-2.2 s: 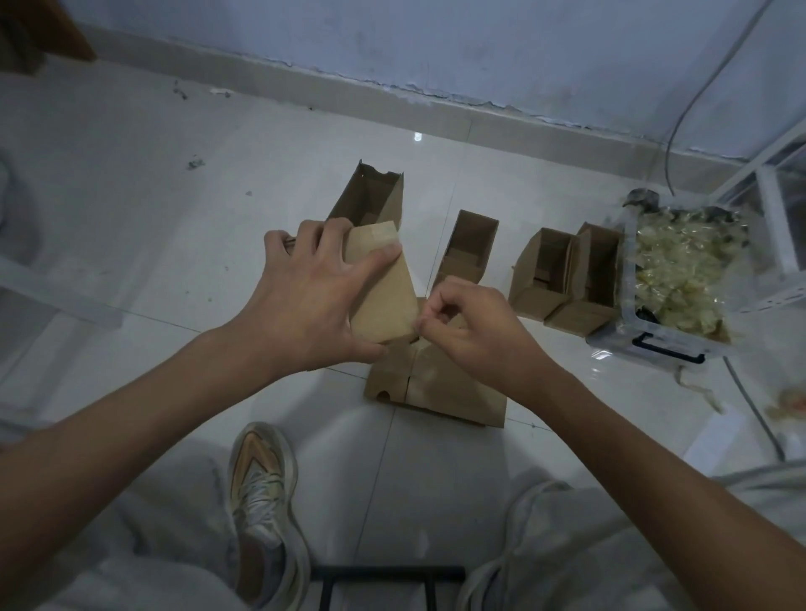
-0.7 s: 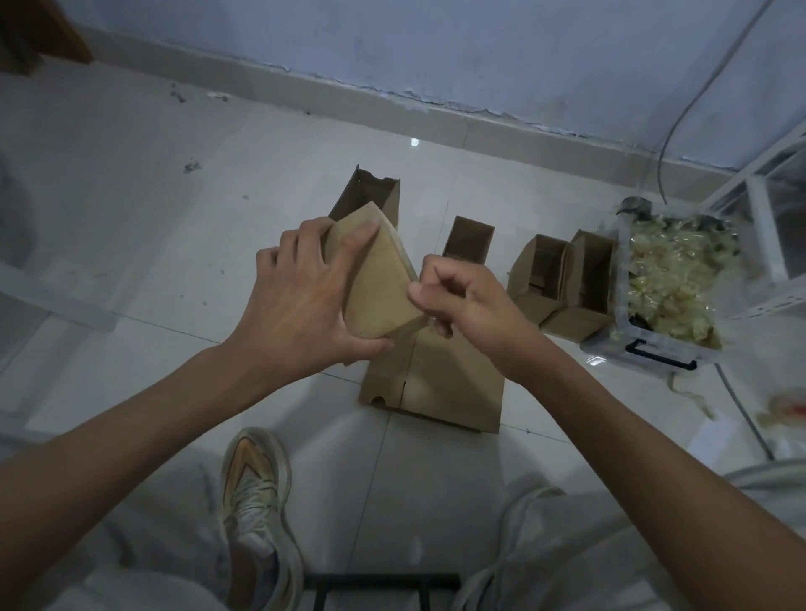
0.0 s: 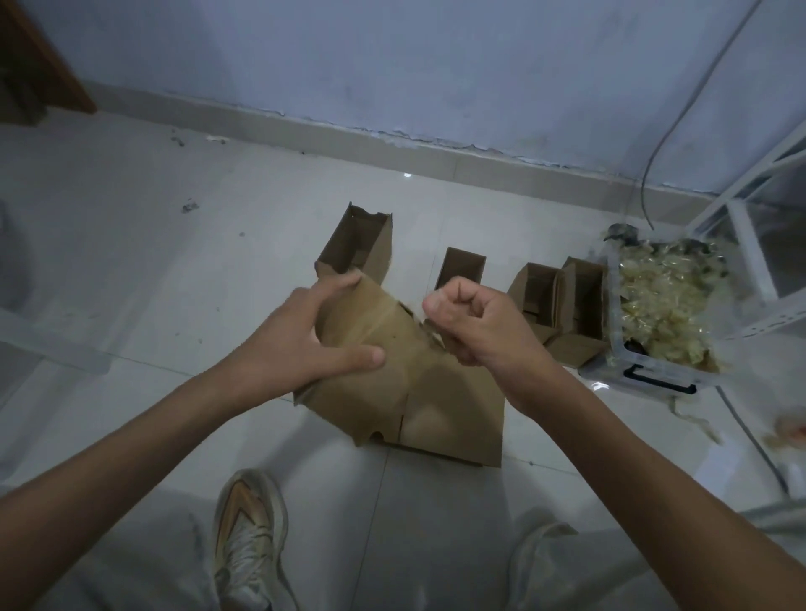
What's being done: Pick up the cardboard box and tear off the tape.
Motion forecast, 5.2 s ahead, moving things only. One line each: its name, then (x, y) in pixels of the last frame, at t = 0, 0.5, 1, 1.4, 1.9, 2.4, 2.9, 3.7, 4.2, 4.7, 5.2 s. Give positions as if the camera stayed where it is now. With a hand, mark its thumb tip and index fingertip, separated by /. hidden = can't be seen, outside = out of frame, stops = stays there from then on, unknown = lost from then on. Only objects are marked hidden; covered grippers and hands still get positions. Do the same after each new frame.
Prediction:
small brown cardboard box: (369, 360) (361, 345) (378, 331) (367, 306) (371, 322) (365, 319) (367, 322) (383, 381) (381, 379) (388, 346) (386, 350)
strip of clear packing tape: (426, 320) (421, 292) (432, 292) (427, 277) (426, 304) (418, 252) (424, 262) (428, 314) (427, 292) (437, 257) (422, 283)
left hand: (385, 355)/(364, 271) (366, 301)/(360, 283) (377, 367)/(396, 278) (354, 349)/(376, 268) (351, 365)/(384, 289) (377, 330)/(379, 250) (389, 333)/(383, 263) (388, 324)/(398, 293) (367, 319)/(393, 305) (385, 333)/(392, 269) (421, 365)/(399, 275)
right hand: (426, 300)/(438, 323) (424, 305)/(424, 333) (433, 305)/(425, 328) (416, 331)/(409, 311) (417, 354)/(421, 356) (422, 303)/(419, 275) (428, 301)/(426, 307) (434, 299)/(426, 301) (461, 281)/(451, 283) (428, 280)/(443, 277) (430, 299)/(441, 323)

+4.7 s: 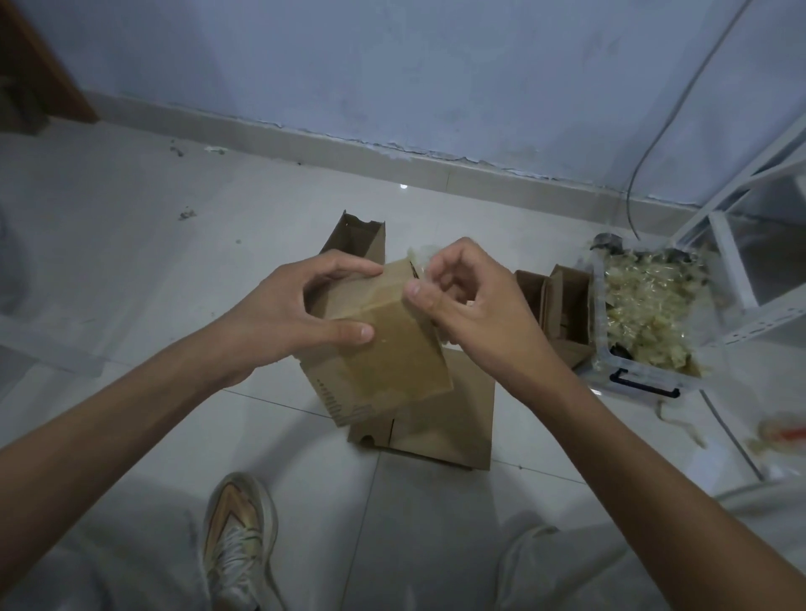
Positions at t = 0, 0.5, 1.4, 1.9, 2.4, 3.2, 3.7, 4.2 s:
small brown cardboard box: (375, 345) (374, 350) (372, 336) (368, 311) (378, 315) (374, 302) (379, 307) (385, 311)
strip of clear packing tape: (422, 261) (408, 286) (408, 303) (409, 309) (432, 302) (410, 301) stops
left hand: (372, 332)/(380, 272) (407, 363)/(387, 278) (390, 372)/(382, 298) (395, 349)/(352, 269) (392, 361)/(390, 263) (378, 351)/(376, 284) (371, 356)/(381, 289) (383, 361)/(388, 295)
right hand: (413, 281)/(428, 280) (416, 300)/(426, 323) (409, 304)/(416, 334) (417, 317)/(417, 342) (448, 289)/(440, 309) (429, 333)/(408, 299) (437, 305)/(427, 289) (430, 302)/(422, 296)

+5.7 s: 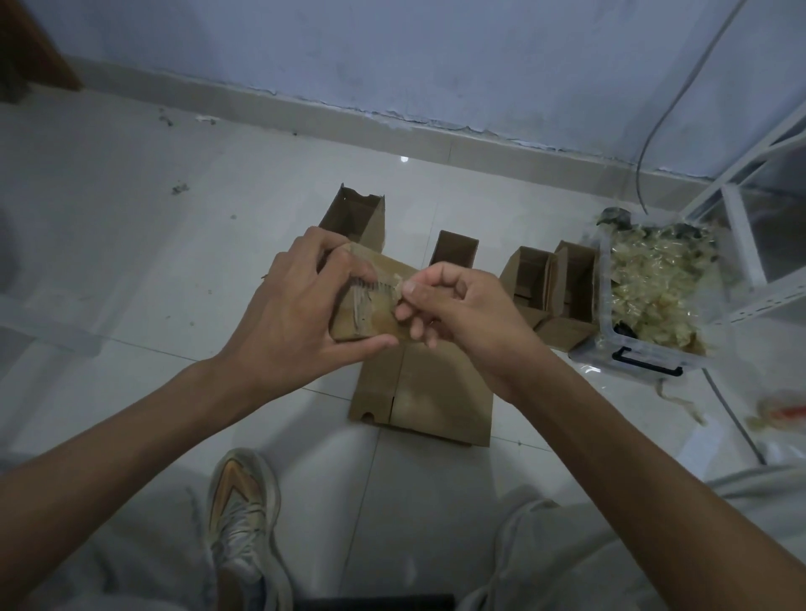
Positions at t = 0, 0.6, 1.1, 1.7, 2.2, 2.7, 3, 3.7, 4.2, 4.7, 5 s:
small brown cardboard box: (373, 297) (379, 307) (375, 311) (383, 310) (375, 305) (382, 300) (383, 299) (386, 323) (382, 336) (375, 317) (381, 324)
strip of clear packing tape: (397, 292) (416, 301) (400, 301) (423, 302) (403, 291) (446, 289) (430, 288) (411, 309) (434, 324) (411, 300) (415, 303)
left hand: (394, 341)/(366, 275) (391, 337)/(365, 283) (396, 350)/(378, 302) (393, 352)/(373, 309) (388, 347)/(367, 305) (375, 342)/(356, 298) (391, 353)/(363, 254) (394, 366)/(378, 278) (379, 384)/(373, 280) (369, 364)/(364, 274) (371, 371)/(370, 290)
right hand: (407, 288)/(408, 296) (424, 284)/(424, 310) (403, 302)/(414, 317) (424, 290)/(426, 314) (402, 285)/(419, 299) (452, 273)/(433, 284) (435, 273)/(443, 301) (394, 299)/(437, 306) (434, 313)/(439, 336) (404, 293)/(428, 295) (417, 303)/(428, 316)

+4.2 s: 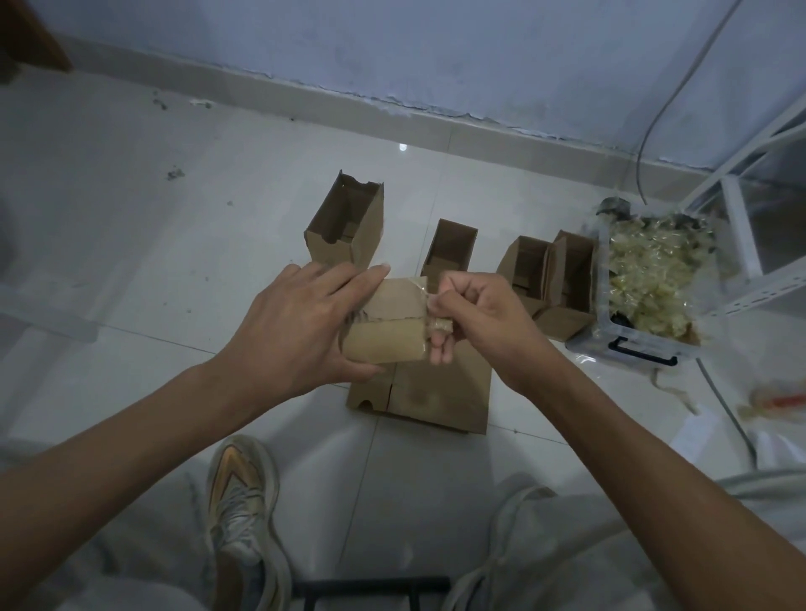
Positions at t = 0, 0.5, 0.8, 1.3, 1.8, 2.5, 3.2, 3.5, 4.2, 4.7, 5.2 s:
small brown cardboard box: (380, 321) (373, 302) (380, 310) (380, 312) (379, 312) (364, 353) (360, 357) (361, 343) (368, 335) (364, 321) (368, 318)
strip of clear packing tape: (433, 310) (410, 285) (414, 289) (420, 293) (423, 298) (412, 288) (409, 301) (406, 306) (415, 316) (416, 302) (417, 305)
left hand: (378, 369)/(372, 265) (367, 349)/(362, 259) (370, 357)/(369, 275) (369, 359)/(367, 276) (366, 362)/(368, 274) (413, 329)/(401, 251) (405, 342)/(384, 291) (402, 348)/(383, 286) (407, 354)/(385, 288) (402, 349)/(369, 286) (402, 351)/(363, 293)
right hand: (433, 298)/(438, 322) (404, 278)/(427, 280) (416, 289)/(427, 302) (394, 294)/(431, 312) (423, 299)/(434, 325) (420, 294)/(422, 291) (419, 294)/(413, 297) (411, 294)/(405, 300) (414, 295)/(410, 312) (428, 290)/(435, 311) (441, 293)/(444, 313)

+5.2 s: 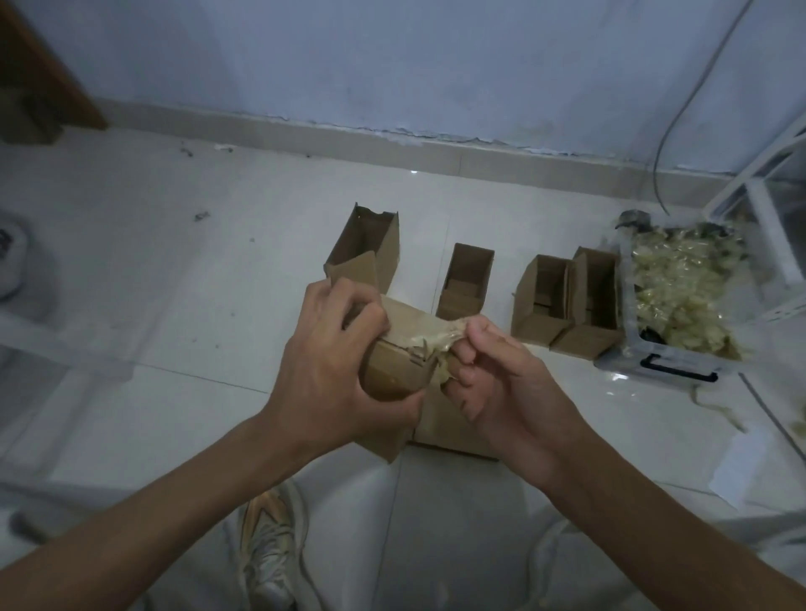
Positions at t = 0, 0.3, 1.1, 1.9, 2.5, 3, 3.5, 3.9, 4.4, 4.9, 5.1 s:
small brown cardboard box: (390, 355) (380, 339) (391, 346) (380, 353) (382, 352) (388, 362) (378, 351) (382, 348) (402, 377) (392, 387) (387, 381)
strip of clear packing tape: (440, 341) (426, 329) (457, 328) (436, 340) (431, 334) (432, 343) (415, 341) (424, 333) (457, 315) (441, 321) (443, 326)
left hand: (427, 388)/(385, 330) (415, 373)/(371, 316) (419, 389)/(387, 324) (415, 354)/(408, 316) (420, 359)/(414, 323) (428, 373)/(419, 334) (415, 366)/(401, 329) (423, 366)/(408, 326) (420, 340)/(410, 306) (407, 339)/(408, 322) (401, 343)/(400, 322)
right hand: (462, 327)/(467, 348) (435, 340)/(433, 325) (469, 317)/(458, 328) (446, 329)/(433, 303) (445, 326)/(450, 331) (433, 331)/(437, 347) (424, 331)/(431, 351) (428, 328)/(431, 341) (466, 300)/(468, 335) (451, 305)/(442, 340) (453, 314)/(442, 328)

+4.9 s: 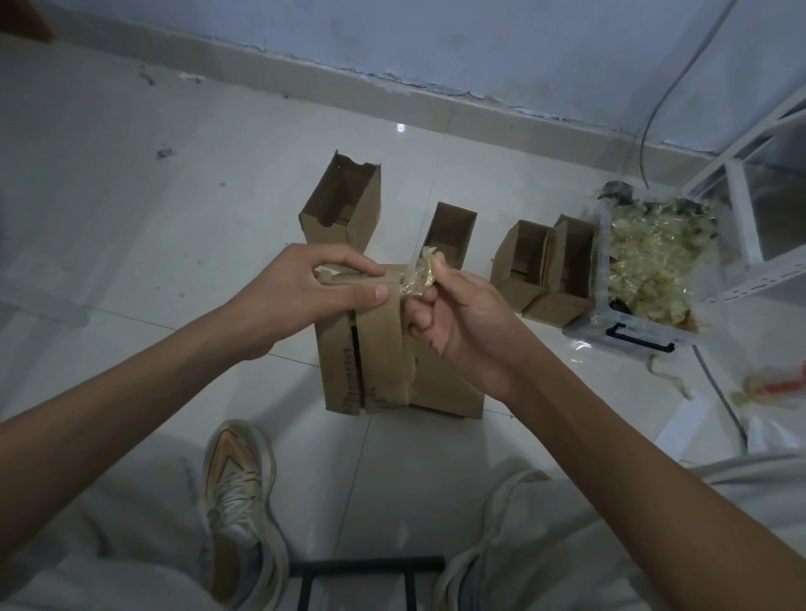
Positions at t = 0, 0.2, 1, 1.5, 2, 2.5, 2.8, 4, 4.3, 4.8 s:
small brown cardboard box: (365, 338) (360, 331) (367, 333) (452, 313) (512, 329) (481, 313) (464, 316) (565, 292) (601, 279) (570, 271)
strip of clear packing tape: (419, 273) (421, 280) (421, 287) (516, 272) (588, 274) (537, 284) (516, 287) (688, 275) (719, 252) hidden
left hand: (383, 288)/(385, 273) (377, 293)/(377, 272) (390, 286)/(384, 273) (495, 273)/(479, 256) (543, 288)/(538, 273) (517, 266)/(506, 255) (508, 278)/(491, 257) (625, 283)/(610, 251) (661, 272)/(645, 248) (621, 246)/(605, 235)
right hand: (431, 257)/(419, 292) (432, 268)/(420, 283) (428, 277)/(416, 301) (533, 261)/(519, 275) (592, 288)/(579, 284) (546, 288)/(543, 287) (517, 288)/(524, 260) (692, 269)/(705, 283) (720, 251)/(725, 260) (676, 249)/(668, 252)

